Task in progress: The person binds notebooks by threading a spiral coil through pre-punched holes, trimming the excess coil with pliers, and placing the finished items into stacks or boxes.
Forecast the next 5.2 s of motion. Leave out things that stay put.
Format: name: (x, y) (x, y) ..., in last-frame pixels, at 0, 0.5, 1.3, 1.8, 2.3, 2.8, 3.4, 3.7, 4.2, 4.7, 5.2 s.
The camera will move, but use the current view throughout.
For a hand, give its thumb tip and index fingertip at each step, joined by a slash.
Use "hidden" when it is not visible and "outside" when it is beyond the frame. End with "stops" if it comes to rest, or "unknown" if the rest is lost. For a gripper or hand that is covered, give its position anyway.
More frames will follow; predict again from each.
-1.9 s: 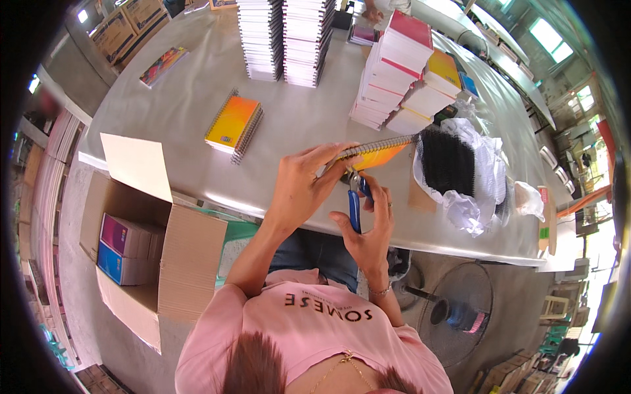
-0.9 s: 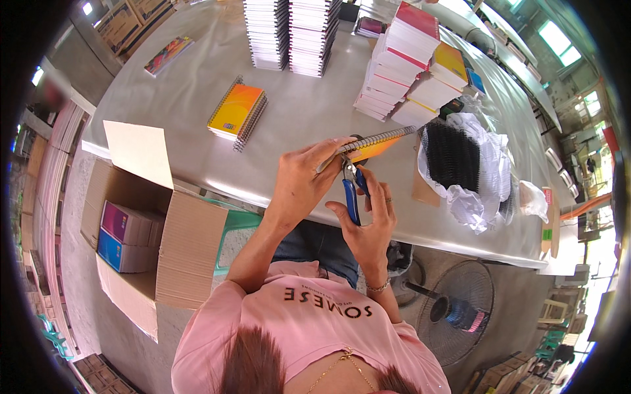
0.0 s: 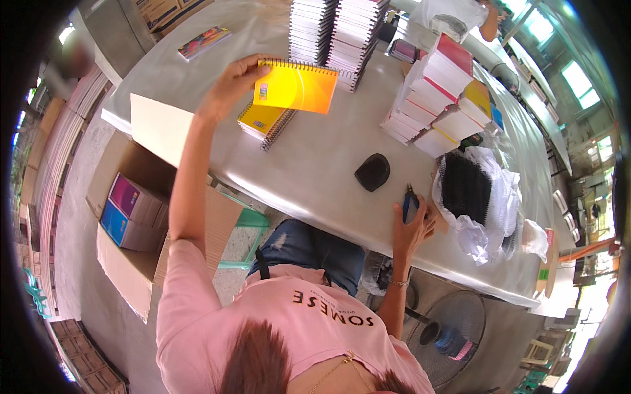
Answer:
yellow-orange spiral notebook: (295, 88) (262, 99) (272, 115) (268, 107) stops
yellow-orange spiral notebook: (478, 97) (478, 97) (478, 97) (478, 97) (513, 109) (378, 173) (324, 185) (322, 186) (328, 186) stops
black spiral coil: hidden hidden hidden hidden hidden hidden hidden (485, 211) (516, 194) (389, 195) (374, 204)
left hand: (270, 68)/(281, 62) (291, 74)/(295, 83) (299, 95)/(305, 102) (322, 96)/(331, 94) (435, 124)/(447, 102) (365, 166)/(372, 161) (342, 205)/(339, 189) (346, 207)/(335, 188) (352, 201)/(339, 185) stops
right hand: (397, 204)/(420, 196) (397, 205)/(415, 196) (403, 205)/(419, 196) (491, 104)/(485, 110) (500, 125)/(504, 120) (491, 205)/(497, 204) (479, 214)/(484, 209) (482, 215)/(485, 210) (517, 216)/(517, 207) (387, 199)/(387, 187) (370, 205)/(368, 196)

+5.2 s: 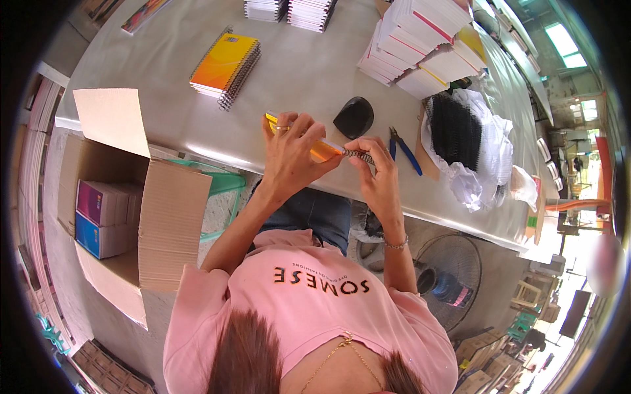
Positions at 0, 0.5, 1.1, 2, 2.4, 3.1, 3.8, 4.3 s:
yellow-orange spiral notebook: (305, 140) (311, 135) (306, 138) (304, 139) (307, 138) (311, 146) (319, 152) (320, 153)
black rubber pad: (354, 117) (354, 117) (354, 118) (348, 152) (353, 154) (341, 152) (348, 139) (338, 139)
black spiral coil: (360, 156) (358, 145) (356, 171) (352, 176) (342, 170) (339, 173) (331, 163) (331, 162)
left hand: (335, 154)/(320, 138) (325, 141)/(314, 114) (316, 151)/(294, 114) (319, 154)/(291, 101) (319, 158)/(291, 94) (324, 168)/(303, 110) (327, 173)/(310, 116) (326, 171)/(313, 115)
right hand: (355, 157)/(352, 146) (352, 146)/(353, 140) (351, 137)/(358, 119) (357, 171)/(354, 152) (354, 176)/(349, 156) (350, 178)/(346, 155) (346, 164)/(345, 149) (345, 162)/(341, 149)

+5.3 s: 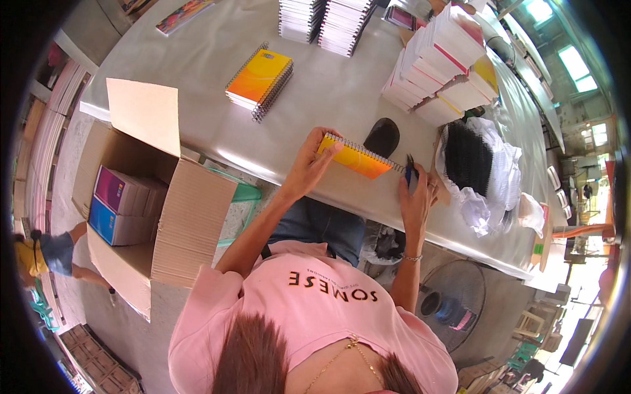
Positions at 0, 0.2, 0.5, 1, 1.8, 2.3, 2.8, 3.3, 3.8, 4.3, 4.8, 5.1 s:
yellow-orange spiral notebook: (355, 158) (354, 157) (358, 162) (359, 167) (344, 137) (257, 67) (260, 72) stops
yellow-orange spiral notebook: (485, 70) (485, 70) (485, 70) (485, 70) (485, 70) (485, 70) (485, 70) (485, 70) (497, 75) (420, 137) (333, 152) (330, 153)
blue-handled pliers: (410, 171) (425, 178) (344, 183) (330, 180) (376, 185) (413, 168) (420, 176) stops
black spiral coil: (366, 153) (365, 152) (368, 159) (368, 161) (348, 118) (242, 54) (244, 62) stops
left hand: (339, 147)/(338, 138) (338, 147)/(340, 139) (338, 157)/(346, 149) (331, 159)/(344, 151) (316, 131)/(320, 115) (235, 66)/(230, 66) (236, 74)/(232, 76) (230, 81)/(222, 74) (316, 86)/(319, 77) (401, 130)/(409, 116) (337, 157)/(348, 151) (352, 172)/(347, 156)
right hand: (401, 181)/(419, 165) (410, 180)/(431, 166) (339, 196)/(357, 169) (325, 193)/(338, 166) (376, 189)/(379, 170) (408, 175)/(419, 162) (425, 165)/(431, 156) (497, 83)/(495, 89) (495, 88)/(499, 87) (430, 166)/(440, 151) (475, 181)/(480, 180) (475, 183)/(479, 183)

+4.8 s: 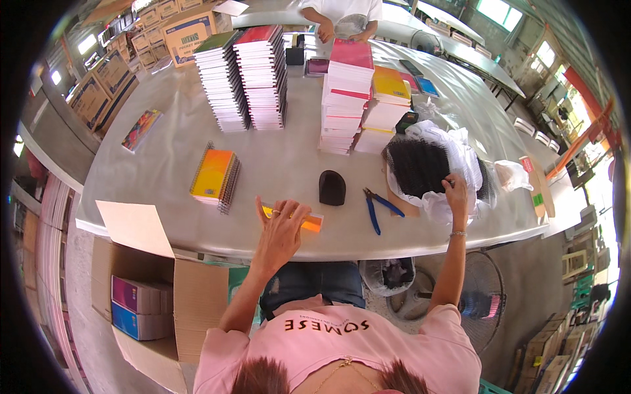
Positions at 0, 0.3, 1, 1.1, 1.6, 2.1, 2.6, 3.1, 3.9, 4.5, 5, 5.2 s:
black spiral coil: hidden hidden hidden hidden hidden hidden hidden hidden (448, 164) (339, 220) (332, 221) (333, 218)
left hand: (300, 220)/(307, 211) (316, 228)/(307, 216) (321, 226)/(308, 216) (321, 225)/(308, 216) (322, 225)/(308, 214) (325, 224)/(310, 214) (324, 225)/(309, 214) (318, 226)/(304, 214) (320, 226)/(304, 215) (321, 227)/(308, 216) (321, 225)/(308, 214) (319, 222)/(308, 211)
right hand: (443, 181)/(448, 177) (445, 183)/(449, 180) (445, 182)/(448, 180) (446, 182)/(448, 180) (447, 188)/(450, 178) (450, 189)/(451, 179) (453, 190)/(456, 177) (451, 187)/(452, 179) (453, 171)/(455, 159) (334, 224)/(333, 214) stops

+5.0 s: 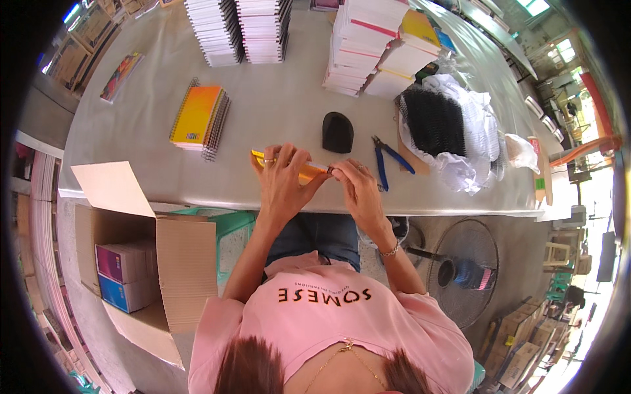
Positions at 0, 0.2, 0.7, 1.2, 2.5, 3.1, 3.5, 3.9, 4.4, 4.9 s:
yellow-orange spiral notebook: (291, 167) (292, 164) (289, 164) (288, 166) (296, 170) (298, 170) (300, 171) (303, 176) (307, 179) (314, 171)
black rubber pad: (337, 133) (337, 133) (337, 133) (336, 132) (335, 177) (328, 167) (326, 173) (320, 187) (313, 168) (325, 136)
black spiral coil: (335, 171) (337, 168) (329, 164) (344, 182) (343, 197) (324, 182) (325, 187) (322, 192) (314, 182) (320, 168)
left hand: (321, 174)/(307, 162) (319, 171)/(307, 158) (301, 163)/(276, 144) (295, 171)/(270, 146) (309, 183)/(279, 141) (308, 181)/(278, 136) (308, 184)/(283, 140) (307, 186)/(290, 145) (305, 185)/(294, 146) (306, 171)/(295, 143)
right hand: (337, 178)/(335, 170) (335, 173)/(335, 165) (329, 167)/(328, 160) (335, 161)/(331, 133) (351, 187)/(343, 176) (342, 185)/(337, 171) (338, 188)/(336, 174) (339, 201)/(335, 183) (330, 185)/(329, 173) (329, 151)/(342, 124)

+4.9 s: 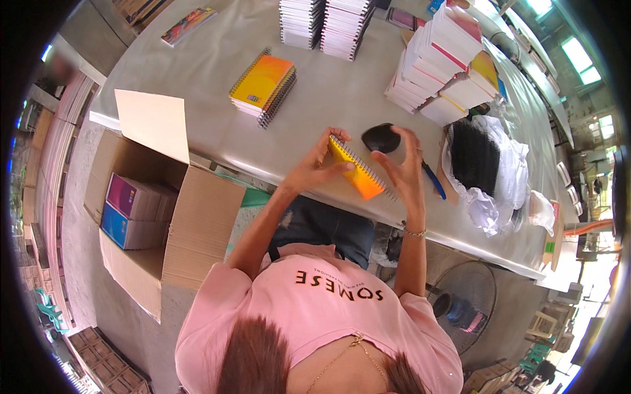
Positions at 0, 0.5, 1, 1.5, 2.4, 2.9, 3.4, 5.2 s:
yellow-orange spiral notebook: (357, 168) (360, 163) (362, 167) (365, 164) (349, 145) (246, 82) (262, 86) (276, 77)
yellow-orange spiral notebook: (484, 68) (484, 68) (484, 68) (484, 68) (484, 68) (484, 68) (484, 68) (361, 153)
blue-handled pliers: (430, 175) (432, 179) (336, 181) (335, 179) (379, 188) (419, 169) (419, 169) (433, 176)
black spiral coil: (364, 167) (370, 158) (370, 163) (373, 158) (352, 128) (258, 70) (276, 94) (287, 88)
left hand: (351, 166)/(346, 137) (344, 154)/(344, 149) (341, 159)/(347, 150) (332, 161)/(347, 148) (320, 141)/(325, 126) (252, 38)/(269, 40) (292, 63)/(300, 71) (358, 149)/(363, 141)
right hand: (375, 155)/(394, 134) (415, 182)/(433, 167) (331, 194)/(343, 170) (329, 191)/(343, 168) (378, 183)/(376, 170) (414, 172)/(422, 162) (414, 173)/(422, 162) (498, 180)/(506, 180)

